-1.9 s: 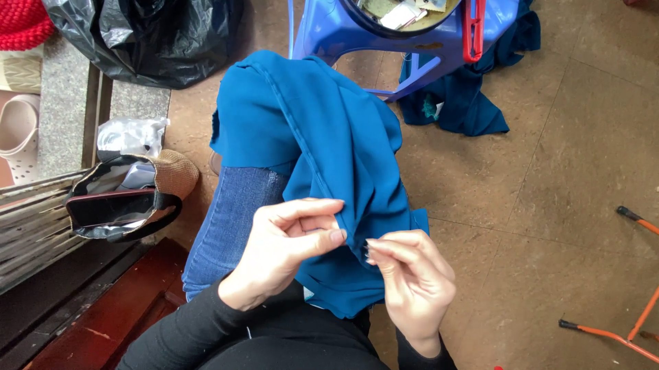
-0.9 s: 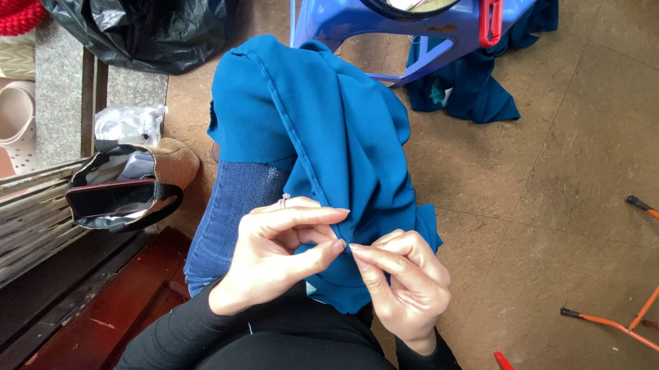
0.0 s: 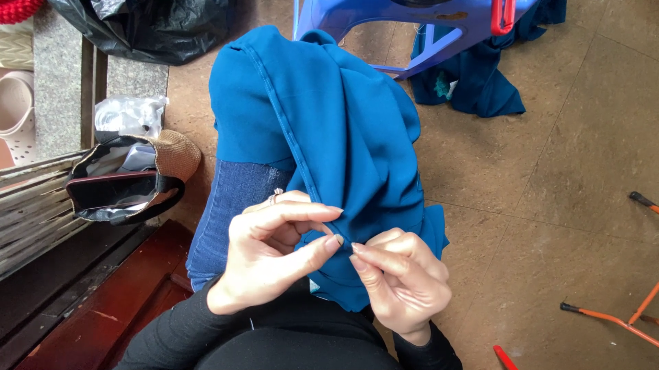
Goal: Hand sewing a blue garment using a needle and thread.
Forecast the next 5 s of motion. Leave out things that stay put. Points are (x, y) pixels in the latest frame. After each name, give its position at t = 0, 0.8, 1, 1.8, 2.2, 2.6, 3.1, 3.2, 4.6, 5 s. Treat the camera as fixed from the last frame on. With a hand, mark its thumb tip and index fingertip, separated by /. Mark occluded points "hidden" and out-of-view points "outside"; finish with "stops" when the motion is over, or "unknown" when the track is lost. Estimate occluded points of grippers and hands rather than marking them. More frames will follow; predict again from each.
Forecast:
sewing needle with thread: (350, 247) (341, 251) (340, 251) (346, 251) (339, 233) (336, 237) (335, 242) (336, 242) (330, 228) (328, 233)
left hand: (339, 245)/(337, 213) (334, 254)/(332, 214) (335, 254)/(334, 216) (338, 251)/(335, 198) (327, 229)/(328, 202) (328, 233)/(327, 200) (328, 242)/(328, 200) (329, 243)/(329, 197) (320, 233)/(317, 192) (320, 237)/(318, 196)
right hand: (356, 256)/(360, 249) (355, 262)/(346, 255) (351, 263)/(346, 255) (347, 252)/(354, 252) (349, 244)/(347, 236) (348, 247)/(343, 239) (345, 246)/(343, 243) (345, 245)/(344, 244) (342, 238)/(338, 229) (338, 236)/(335, 233)

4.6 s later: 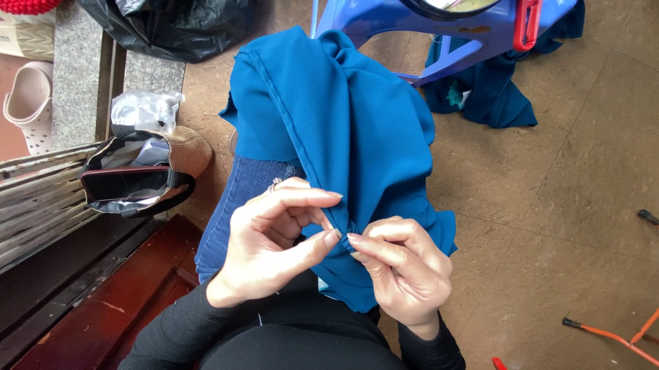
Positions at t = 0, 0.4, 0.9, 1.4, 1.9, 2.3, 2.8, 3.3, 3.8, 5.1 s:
blue garment: (345, 156) (346, 156) (343, 153) (341, 153) (341, 154) (341, 154) (341, 157) (338, 155) (338, 156) (351, 184)
sewing needle with thread: (346, 235) (344, 240) (339, 224) (340, 225) (340, 236) (342, 237) (339, 243) (336, 244) (338, 218) (559, 124)
left hand: (336, 239)/(335, 199) (336, 243)/(336, 203) (337, 235)/(331, 191) (332, 228)/(330, 191) (333, 238)/(331, 194) (331, 239)/(326, 200) (330, 245)/(324, 202) (327, 248)/(321, 203) (335, 217)/(343, 189) (318, 241)/(312, 252)
right hand: (358, 246)/(354, 237) (355, 244)/(352, 240) (353, 234)/(348, 225) (356, 236)/(350, 228) (351, 241)/(348, 235) (354, 246)/(350, 238) (350, 248)/(346, 243) (351, 248)/(345, 246) (338, 214)/(359, 219) outside

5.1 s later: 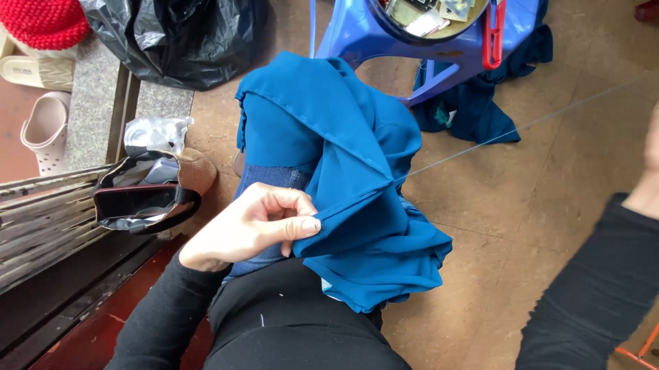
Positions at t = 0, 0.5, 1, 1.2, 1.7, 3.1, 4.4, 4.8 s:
blue garment: (348, 177) (350, 180) (346, 175) (343, 167) (342, 157) (327, 143) (330, 140) (331, 139)
sewing needle with thread: (525, 127) (540, 114) (559, 95) hidden hidden (326, 200) stops
left hand: (321, 226)/(315, 238) (303, 214)/(313, 237) (342, 224)/(325, 228) (371, 230)/(380, 217) (325, 181)/(266, 123) (320, 207)/(315, 176) (318, 205)/(314, 170) (320, 208)/(316, 168)

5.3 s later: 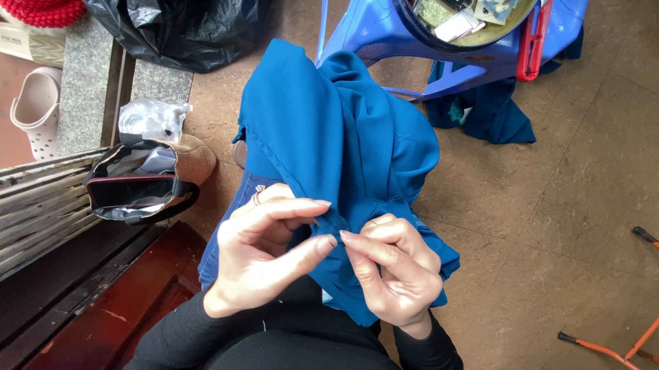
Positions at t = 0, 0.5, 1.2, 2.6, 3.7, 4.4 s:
blue garment: (346, 171) (345, 171) (346, 172) (346, 175) (338, 180) (339, 182)
sewing needle with thread: (339, 232) (335, 240) (333, 244) (337, 231) (332, 249) (338, 255)
left hand: (331, 241)/(323, 205) (326, 241)/(323, 206) (325, 245)/(317, 210) (323, 231)/(320, 204) (324, 253)/(314, 202) (329, 260)/(322, 214)
right hand: (349, 245)/(348, 235) (350, 250)/(342, 244) (348, 253)/(343, 247) (349, 243)/(347, 233) (348, 251)/(342, 250) (352, 255)/(347, 254)

